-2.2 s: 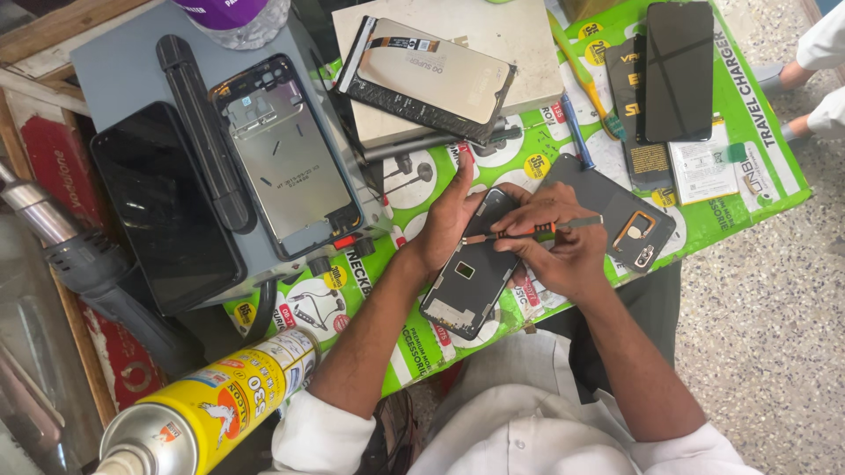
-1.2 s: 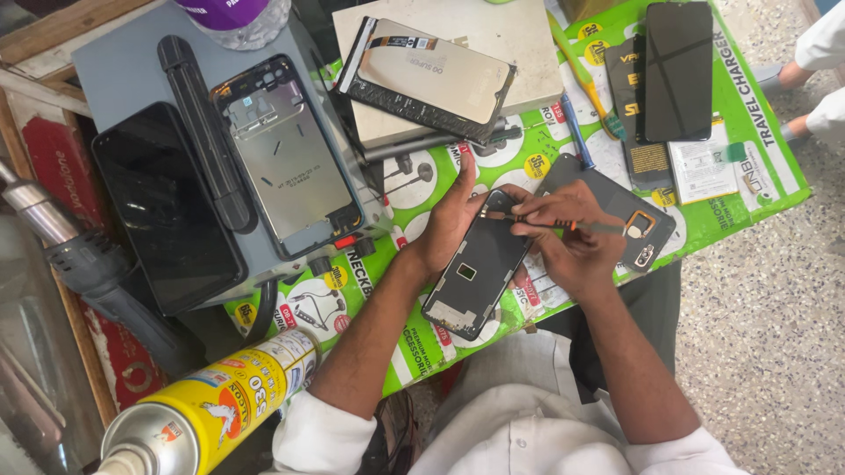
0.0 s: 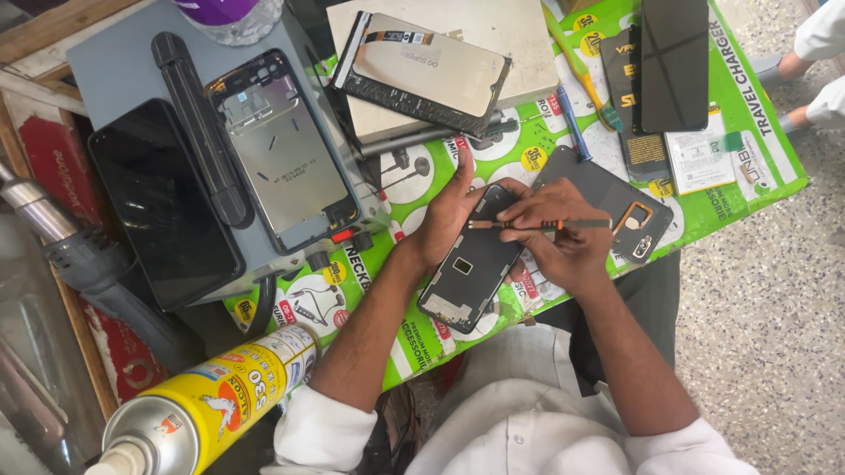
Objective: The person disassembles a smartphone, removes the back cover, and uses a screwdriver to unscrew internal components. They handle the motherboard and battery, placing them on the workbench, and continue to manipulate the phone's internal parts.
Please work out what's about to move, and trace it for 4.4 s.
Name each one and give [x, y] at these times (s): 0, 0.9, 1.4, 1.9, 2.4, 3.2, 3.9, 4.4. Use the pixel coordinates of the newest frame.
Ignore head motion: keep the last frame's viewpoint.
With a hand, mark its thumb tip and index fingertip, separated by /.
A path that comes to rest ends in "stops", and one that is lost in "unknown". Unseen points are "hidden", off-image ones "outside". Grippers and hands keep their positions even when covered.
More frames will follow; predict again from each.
black phone inner frame plate: [473, 260] [475, 257] [478, 258] [483, 254] [484, 254] [489, 249] stops
metal pry tool with orange-black grip: [540, 224] [556, 207] [563, 202] [570, 206] [577, 207] [602, 182] stops
left hand: [455, 153]/[527, 184] [454, 147]/[530, 185] [458, 148]/[538, 192] [456, 149]/[540, 193] [455, 149]/[544, 188] [473, 156]/[524, 186] [505, 186]/[537, 148] [480, 169]/[515, 127]
right hand: [506, 229]/[524, 221] [514, 208]/[535, 200] [526, 198]/[548, 195] [530, 195]/[554, 193] [536, 198]/[558, 198] [569, 178]/[593, 170] [569, 175]/[591, 168] [573, 174]/[597, 167]

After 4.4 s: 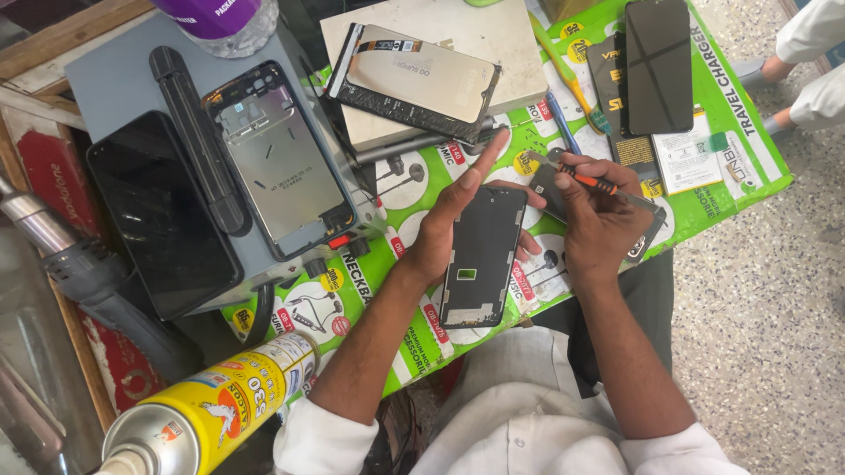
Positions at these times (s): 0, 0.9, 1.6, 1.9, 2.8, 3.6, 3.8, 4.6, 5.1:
metal pry tool with orange-black grip: [589, 179] [562, 197] [586, 190] [608, 193] [573, 209] [553, 205] [545, 204] [521, 239] [533, 224]
left hand: [467, 173]/[502, 132] [468, 175]/[521, 155] [441, 158]/[493, 127] [445, 159]/[527, 160] [448, 161]/[534, 168] [451, 161]/[542, 186] [453, 161]/[537, 195] [443, 155]/[525, 185] [444, 154]/[528, 186]
right hand: [560, 177]/[584, 169] [548, 191]/[549, 192] [560, 181]/[574, 179] [581, 187]/[604, 181] [539, 208]/[562, 201] [521, 207]/[535, 202] [514, 209]/[527, 201] [491, 248]/[502, 238] [500, 228]/[511, 221]

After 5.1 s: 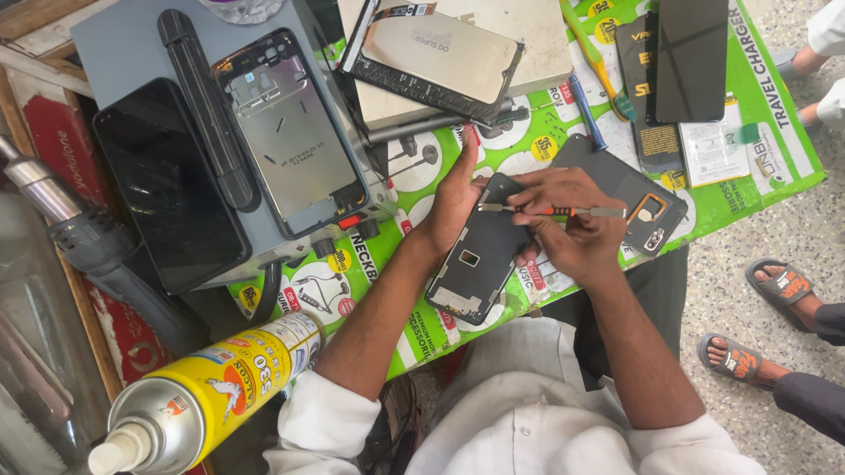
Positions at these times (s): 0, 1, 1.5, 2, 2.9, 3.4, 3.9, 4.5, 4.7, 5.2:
metal pry tool with orange-black grip: [553, 210] [596, 186] [584, 194] [584, 191] [576, 196] [589, 201] [576, 199] [597, 187] stops
left hand: [463, 132]/[548, 171] [453, 135]/[555, 178] [445, 133]/[555, 160] [448, 133]/[557, 161] [461, 132]/[567, 172] [458, 132]/[565, 169] [470, 140]/[559, 181] [461, 136]/[561, 180] stops
right hand: [517, 213]/[530, 206] [560, 185]/[581, 178] [548, 191]/[569, 185] [551, 190]/[570, 180] [542, 192]/[563, 188] [552, 194]/[574, 192] [537, 195]/[557, 192] [568, 176]/[591, 177] [561, 177]/[588, 179] [552, 186]/[576, 186]

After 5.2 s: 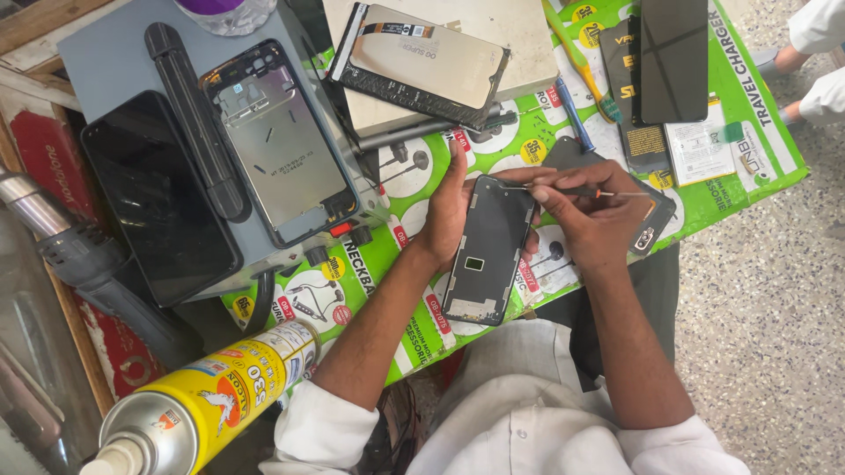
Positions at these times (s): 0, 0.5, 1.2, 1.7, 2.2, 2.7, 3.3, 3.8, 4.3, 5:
metal pry tool with orange-black grip: [581, 191] [577, 189] [577, 199] [571, 197] [575, 190] [578, 202] [566, 200] [553, 209] [563, 210] [550, 222]
right hand: [542, 188]/[565, 187] [540, 187]/[566, 184] [544, 181]/[574, 191] [537, 185]/[566, 192] [542, 176]/[570, 184] [545, 186]/[577, 195] [528, 190]/[561, 191] [517, 209]/[548, 203] [528, 192]/[559, 201] [513, 217]/[545, 216]

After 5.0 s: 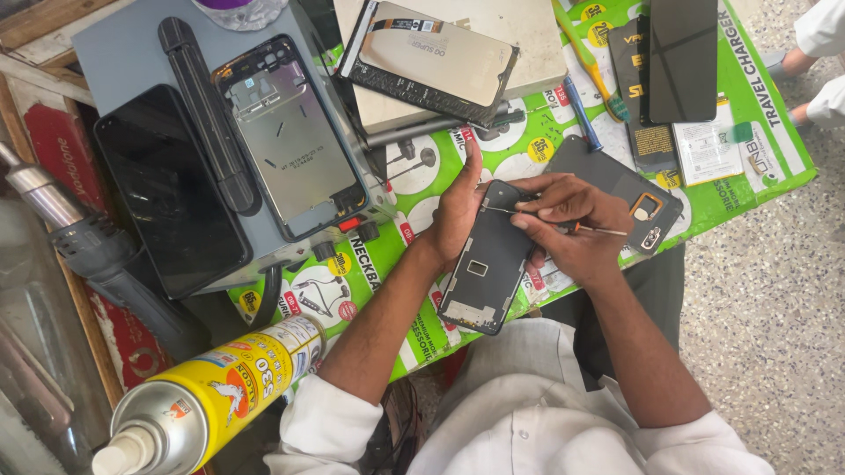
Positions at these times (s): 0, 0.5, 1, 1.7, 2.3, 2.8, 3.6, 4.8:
black phone inner frame plate: [490, 257] [500, 256] [499, 254] [498, 255] [492, 257] [493, 220] [484, 228] [494, 221]
metal pry tool with orange-black grip: [557, 222] [598, 180] [606, 168] [593, 172] [619, 204] [595, 211] [654, 226] [624, 226]
left hand: [460, 141]/[565, 185] [478, 147]/[556, 161] [472, 145]/[547, 139] [465, 146]/[535, 138] [458, 145]/[536, 146] [493, 171]/[505, 172] [482, 270]/[507, 192] [489, 253]/[498, 206]
right hand: [520, 216]/[553, 216] [570, 163]/[593, 169] [577, 154]/[600, 158] [564, 162]/[588, 165] [589, 179]/[596, 142] [547, 183]/[552, 192] [744, 216]/[637, 206] [596, 219]/[606, 220]

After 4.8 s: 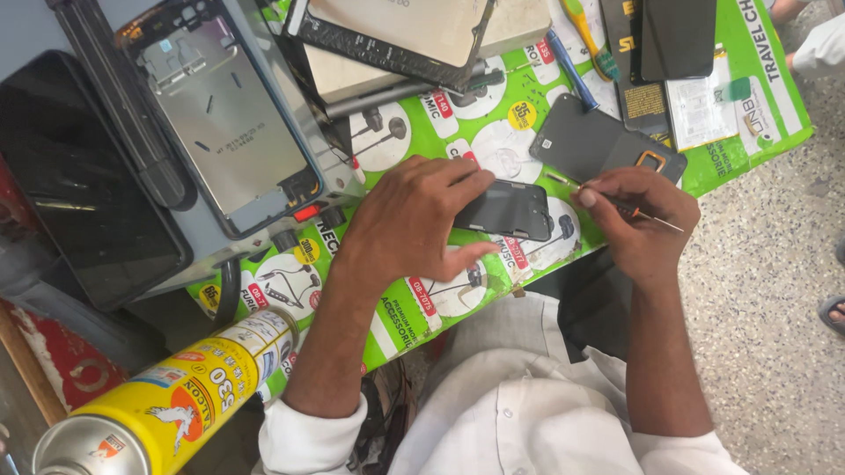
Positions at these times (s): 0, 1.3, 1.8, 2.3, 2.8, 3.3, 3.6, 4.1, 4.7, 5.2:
black phone inner frame plate: [475, 207] [461, 194] [462, 195] [463, 199] [458, 229] [465, 218] [466, 226] [479, 220] [496, 208] [492, 203]
metal pry tool with orange-black grip: [615, 203] [604, 222] [601, 225] [597, 227] [607, 222] [598, 248] [596, 244] [623, 213] [595, 214] [590, 208]
left hand: [471, 242]/[479, 190] [475, 211]/[480, 209] [475, 210]/[478, 208] [472, 212]/[478, 210] [428, 252]/[480, 182] [468, 266]/[466, 172] [490, 261]/[464, 175] [483, 274]/[486, 202] [484, 268]/[464, 172] [485, 265]/[456, 187]
right hand: [586, 196]/[596, 197] [572, 216]/[586, 207] [568, 219]/[581, 211] [567, 218]/[583, 212] [574, 210]/[588, 206] [573, 238]/[587, 233] [576, 240]/[592, 237] [601, 209]/[621, 208] [580, 200]/[600, 203] [576, 199]/[597, 201]

